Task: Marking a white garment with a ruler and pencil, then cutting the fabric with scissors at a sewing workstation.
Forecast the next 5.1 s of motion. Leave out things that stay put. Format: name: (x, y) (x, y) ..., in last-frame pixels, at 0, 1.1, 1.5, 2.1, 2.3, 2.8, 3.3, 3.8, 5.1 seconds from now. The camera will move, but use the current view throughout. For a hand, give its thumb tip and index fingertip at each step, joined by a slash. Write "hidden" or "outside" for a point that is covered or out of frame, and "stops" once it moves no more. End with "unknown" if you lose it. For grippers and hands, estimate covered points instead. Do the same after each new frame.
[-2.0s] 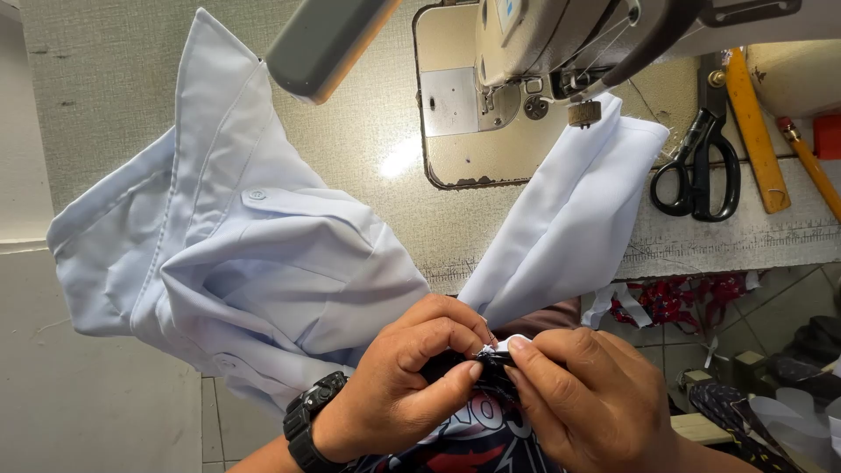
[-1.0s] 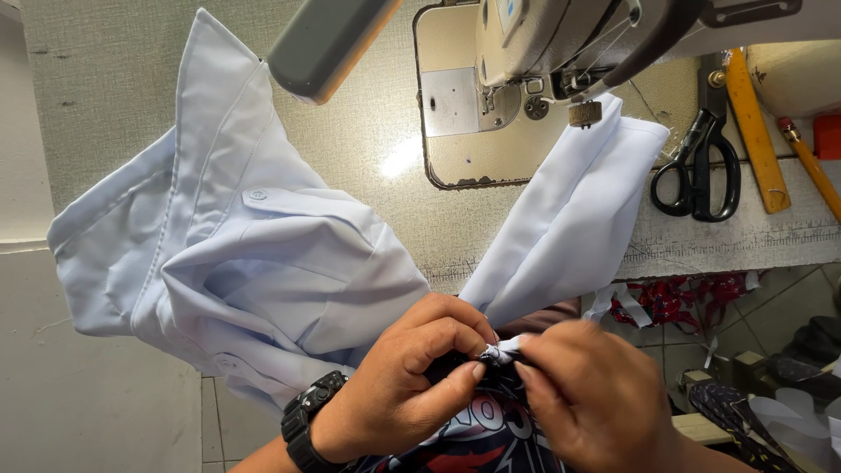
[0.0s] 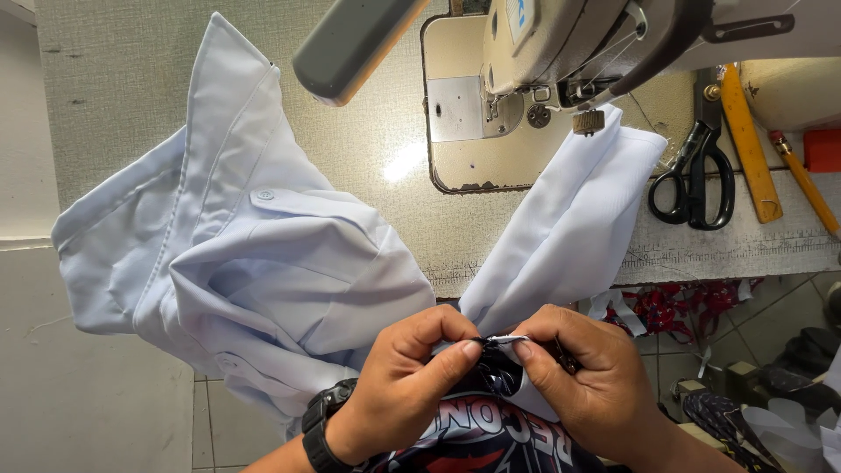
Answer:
navy and white fabric cuff: (506, 361) (522, 342) (401, 319) (433, 325) (435, 327) (441, 324) (438, 320) (412, 303) (427, 354)
red thread snips: (562, 355) (601, 306) (553, 232) (559, 183) stops
left hand: (473, 345)/(472, 361) (496, 358)/(501, 353) (387, 326)/(391, 302) (432, 335)/(446, 326) (449, 352)/(453, 339) (461, 348)/(464, 335) (447, 332)/(456, 325) (449, 304)/(454, 303) (433, 303)/(432, 306)
right hand: (522, 348)/(515, 354) (546, 322)/(544, 309) (518, 250)/(538, 207) (570, 325)/(557, 274) (511, 376)/(507, 328) (556, 351)/(551, 339) (631, 313)/(628, 310) outside outside/(811, 336)

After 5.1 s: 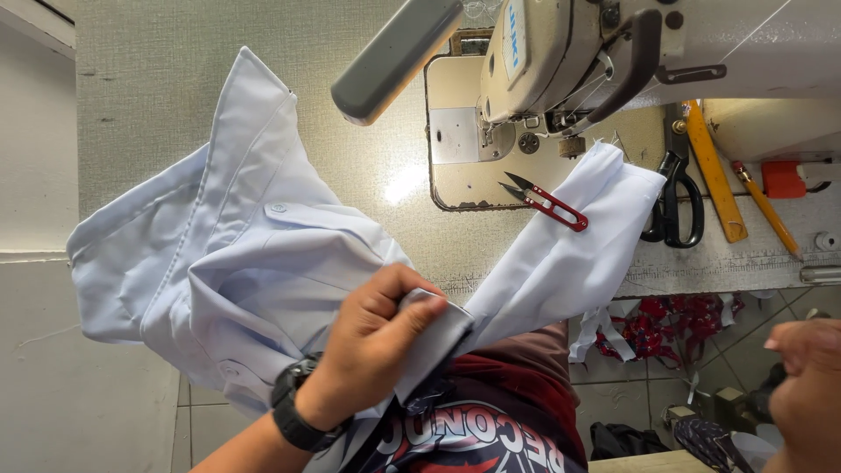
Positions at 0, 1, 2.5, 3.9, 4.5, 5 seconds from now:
navy and white fabric cuff: (431, 348) (502, 345) (467, 337) (468, 325) (466, 323) (459, 327)
left hand: (437, 301)/(436, 305) (488, 353)/(482, 355) (459, 314)/(450, 315) (458, 319)/(471, 303) (458, 321)/(466, 290) (447, 316)/(451, 291)
right hand: (813, 337)/(779, 342) (595, 355)/(594, 372) (508, 313)/(499, 305) (514, 323)/(508, 330) (512, 339)/(505, 324) (541, 325)/(534, 323)

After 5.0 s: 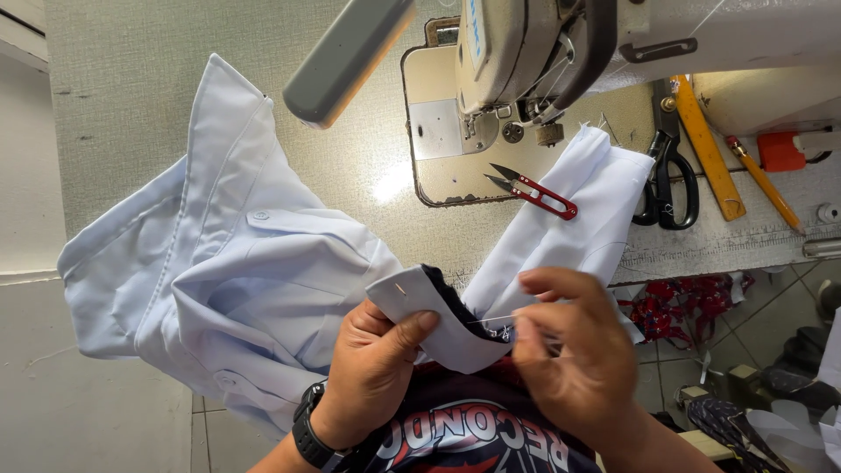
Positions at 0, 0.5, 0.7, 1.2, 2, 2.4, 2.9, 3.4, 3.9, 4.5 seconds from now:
navy and white fabric cuff: (444, 328) (429, 318) (424, 362) (452, 324) (441, 292) (449, 326) (432, 318) stops
left hand: (430, 318)/(435, 292) (396, 287)/(399, 265) (342, 343)/(389, 355) (455, 351)/(466, 328) (441, 351)/(441, 324) (461, 359)/(461, 352) (446, 336)/(447, 329) (443, 328)/(439, 338) (450, 330)/(445, 338) (451, 330)/(454, 330)
right hand: (523, 325)/(516, 323) (635, 305)/(642, 264) (491, 345)/(481, 312) (508, 295)/(482, 287) (782, 262)/(761, 276) (476, 340)/(476, 331) (657, 263)/(668, 241) (524, 299)/(523, 306) (472, 314)/(472, 301) (454, 285)/(468, 280)

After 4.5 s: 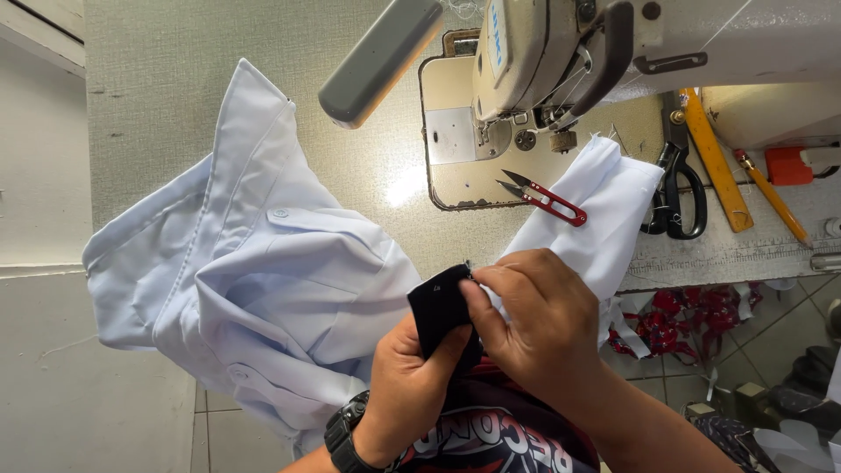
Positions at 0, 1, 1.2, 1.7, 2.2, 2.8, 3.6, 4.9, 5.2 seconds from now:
navy and white fabric cuff: (444, 319) (455, 340) (451, 339) (447, 340) (446, 341) (450, 340) (454, 339) (460, 340) (442, 328)
left hand: (462, 330)/(465, 330) (453, 319)/(447, 335) (445, 309)/(437, 329) (449, 320)/(450, 333) (449, 319)/(444, 337) (455, 325)/(456, 335) (460, 329)/(462, 334) (456, 323)/(463, 330) (411, 299)/(419, 299)
right hand: (469, 283)/(482, 279) (474, 309)/(473, 313) (478, 305)/(478, 299) (465, 312)/(465, 307) (465, 314)/(465, 307) (477, 314)/(479, 309) (506, 316)/(504, 312) (491, 313)/(496, 301) (468, 348)/(462, 325)

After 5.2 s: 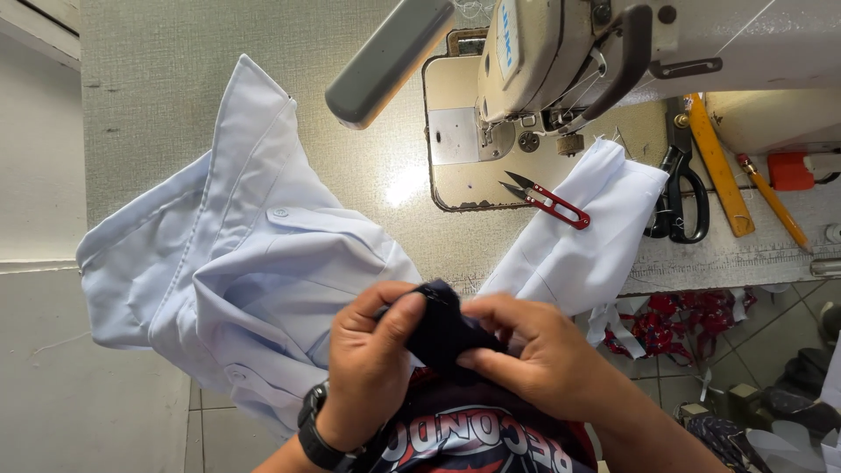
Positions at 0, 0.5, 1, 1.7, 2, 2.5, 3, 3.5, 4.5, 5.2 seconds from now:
navy and white fabric cuff: (444, 331) (412, 312) (409, 299) (420, 287) (416, 295) (416, 297) (422, 303) (416, 300) (369, 284) (368, 283)
large black scissors: (678, 173) (678, 173) (687, 176) (555, 376) (531, 375) (504, 364) (503, 361) (522, 341) (563, 390) (550, 393)
left hand: (413, 301)/(421, 301) (417, 303)/(419, 293) (406, 287)/(413, 270) (423, 270)/(431, 257) (423, 276)/(427, 249) (419, 279)/(422, 240) (425, 285)/(436, 258) (414, 273)/(423, 250) (386, 303)/(394, 250) (391, 301)/(398, 251)
right hand: (470, 352)/(464, 328) (560, 254)/(565, 246) (674, 222)/(698, 191) (583, 470)/(561, 383) (566, 457)/(538, 374) (528, 454)/(512, 364) (531, 459)/(510, 367) (536, 441)/(536, 356) outside/(576, 388) (604, 463)/(571, 386)

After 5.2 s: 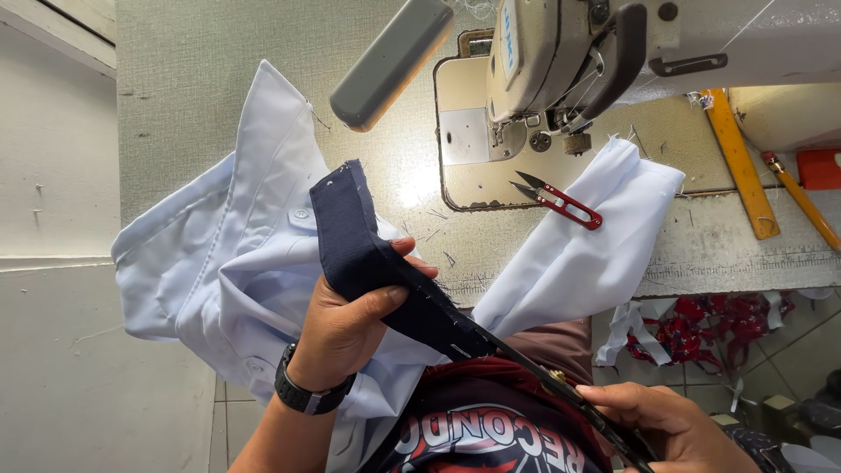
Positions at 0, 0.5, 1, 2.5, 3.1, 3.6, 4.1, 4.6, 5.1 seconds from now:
navy and white fabric cuff: (378, 276) (391, 281) (400, 285) (412, 298) (365, 272) (602, 374) outside (813, 161) (813, 161)
red thread snips: (561, 201) (561, 201) (561, 201) (561, 201) (561, 201) (561, 201) (561, 201) (561, 201) (502, 179)
large black scissors: (559, 388) (549, 380) (549, 373) (529, 362) (732, 198) stops
white shirt: (313, 273) (313, 273) (313, 273) (313, 273) (313, 273) (313, 273) (313, 273) (341, 250) (326, 269)
left hand: (400, 293)/(408, 245) (417, 307)/(424, 255) (426, 309)/(431, 243) (459, 343)/(421, 218) (404, 317)/(424, 280) (583, 425)/(579, 400) (524, 311)/(541, 290) (483, 281)/(483, 273) (489, 296)/(490, 289)
right hand: (615, 462)/(584, 384) (602, 457)/(572, 375) (601, 453)/(571, 371) (573, 452)/(550, 367) (714, 266)/(741, 217) (614, 417)/(568, 354) outside (698, 224)/(732, 194) (545, 213)/(553, 192)

